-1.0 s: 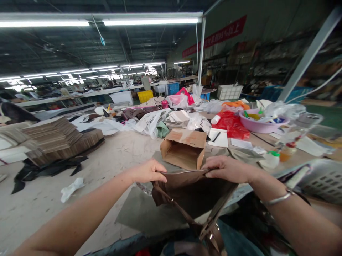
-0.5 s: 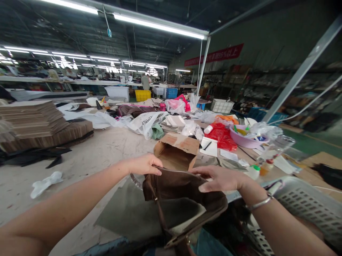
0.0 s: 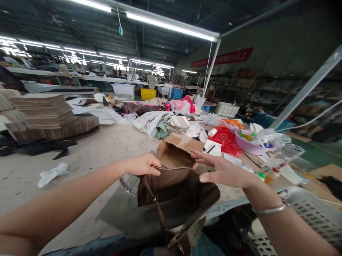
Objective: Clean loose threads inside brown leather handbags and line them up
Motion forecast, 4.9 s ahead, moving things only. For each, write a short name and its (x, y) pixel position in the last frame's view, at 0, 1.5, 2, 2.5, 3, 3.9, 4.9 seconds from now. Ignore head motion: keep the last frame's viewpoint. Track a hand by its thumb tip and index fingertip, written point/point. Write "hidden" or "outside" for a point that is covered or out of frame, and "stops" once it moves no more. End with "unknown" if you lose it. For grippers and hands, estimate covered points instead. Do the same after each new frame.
brown leather handbag: (177, 199) (180, 201) (185, 200) (178, 199) (180, 201) (175, 205) (182, 222)
left hand: (160, 175)/(154, 177) (157, 173)/(156, 175) (177, 173)/(182, 165) (185, 174)/(176, 177) (181, 179)/(180, 180) (169, 178)/(168, 179) (163, 188)/(165, 184)
right hand: (201, 181)/(189, 152) (195, 189)/(199, 191) (190, 179)/(189, 179) (198, 182)/(197, 180) (201, 184)/(200, 185) (196, 183)/(196, 185) (205, 203)/(204, 203)

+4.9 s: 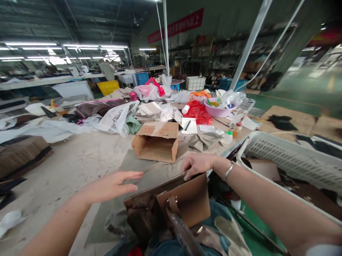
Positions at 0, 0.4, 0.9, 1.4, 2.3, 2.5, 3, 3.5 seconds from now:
brown leather handbag: (168, 208) (167, 209) (162, 208) (166, 212) (176, 186) (167, 170) (141, 174) (154, 165)
left hand: (140, 186)/(145, 180) (180, 178)/(173, 186) (170, 175)/(163, 183) (176, 182)/(167, 190) (154, 171)/(151, 175) (142, 143)/(145, 142) (132, 177)/(120, 159) (147, 179)/(149, 176)
right hand: (185, 181)/(185, 180) (187, 185)/(179, 178) (190, 172)/(185, 171) (192, 181)/(187, 180) (203, 161)/(199, 162) (193, 156)/(190, 154) (157, 169)/(160, 155) (189, 158)/(189, 142)

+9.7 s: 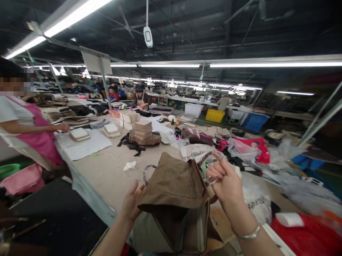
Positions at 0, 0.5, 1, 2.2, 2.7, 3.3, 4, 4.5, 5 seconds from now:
brown leather handbag: (174, 192) (174, 200) (172, 188) (151, 207) (152, 181) (192, 181) (226, 194) (232, 199) (231, 200)
left hand: (144, 180)/(154, 180) (139, 160)/(137, 161) (137, 157)/(139, 161) (115, 184)/(118, 188) (114, 170)/(114, 173) (151, 169)/(153, 169) (216, 185)/(212, 169) (216, 185)/(212, 170) unknown
right hand: (223, 156)/(215, 154) (211, 182)/(212, 188) (206, 181)/(205, 177) (167, 201)/(166, 192) (187, 183)/(183, 181) (240, 210)/(232, 193) (229, 254)/(224, 225) (239, 191)/(233, 178) (234, 183)/(233, 182)

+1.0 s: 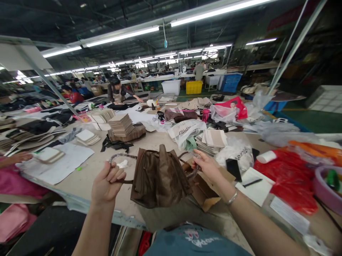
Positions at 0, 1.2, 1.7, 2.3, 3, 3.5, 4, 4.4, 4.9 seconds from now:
brown leather handbag: (160, 178) (150, 199) (140, 178) (177, 164) (214, 162) (219, 165) stops
left hand: (111, 162)/(114, 166) (102, 196)/(107, 198) (92, 185)/(95, 187) (133, 168)/(137, 166) (203, 157)/(198, 143) (204, 157)/(197, 145) unknown
right hand: (193, 158)/(193, 153) (164, 187)/(161, 180) (176, 166)/(173, 165) (225, 177)/(217, 163) (224, 212)/(216, 190) (224, 156)/(216, 146) (219, 149)/(218, 148) (217, 146)/(220, 147) (215, 142)/(218, 144)

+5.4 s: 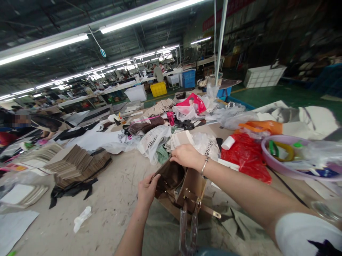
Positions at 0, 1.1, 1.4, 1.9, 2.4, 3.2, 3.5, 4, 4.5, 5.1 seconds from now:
brown leather handbag: (181, 186) (181, 186) (179, 184) (179, 182) (181, 182) (180, 184) (180, 183) (180, 181) (182, 180) (183, 178)
left hand: (159, 175)/(159, 175) (157, 177)/(158, 173) (155, 179)/(156, 174) (164, 175)/(158, 160) (167, 161)/(166, 165) (167, 161)/(166, 165) (167, 161)/(167, 165) (168, 160)/(167, 165) (176, 156)/(174, 155) (176, 154)/(175, 153)
right hand: (171, 159)/(176, 157) (171, 159)/(175, 158) (169, 160)/(173, 158) (170, 158)/(174, 156) (179, 156)/(177, 150) (180, 153)/(180, 155) (179, 151)/(180, 154) (179, 150)/(180, 153) (180, 150)/(181, 152) (192, 151)/(192, 147)

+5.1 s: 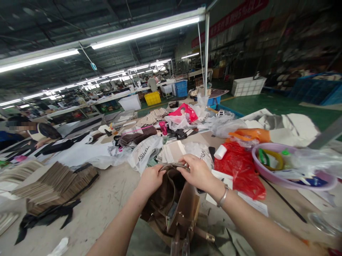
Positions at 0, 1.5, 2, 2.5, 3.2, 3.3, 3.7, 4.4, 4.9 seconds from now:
brown leather handbag: (171, 201) (171, 201) (170, 207) (170, 217) (177, 217) (176, 217) stops
left hand: (164, 170)/(163, 168) (169, 164)/(166, 167) (155, 172)/(152, 175) unknown
right hand: (180, 168)/(179, 164) outside/(163, 218) (187, 215)/(190, 187) (196, 187)/(193, 189) (191, 194)/(185, 175) (186, 194)/(182, 178) (183, 187)/(183, 186) (179, 188)/(179, 183) (178, 185)/(184, 189)

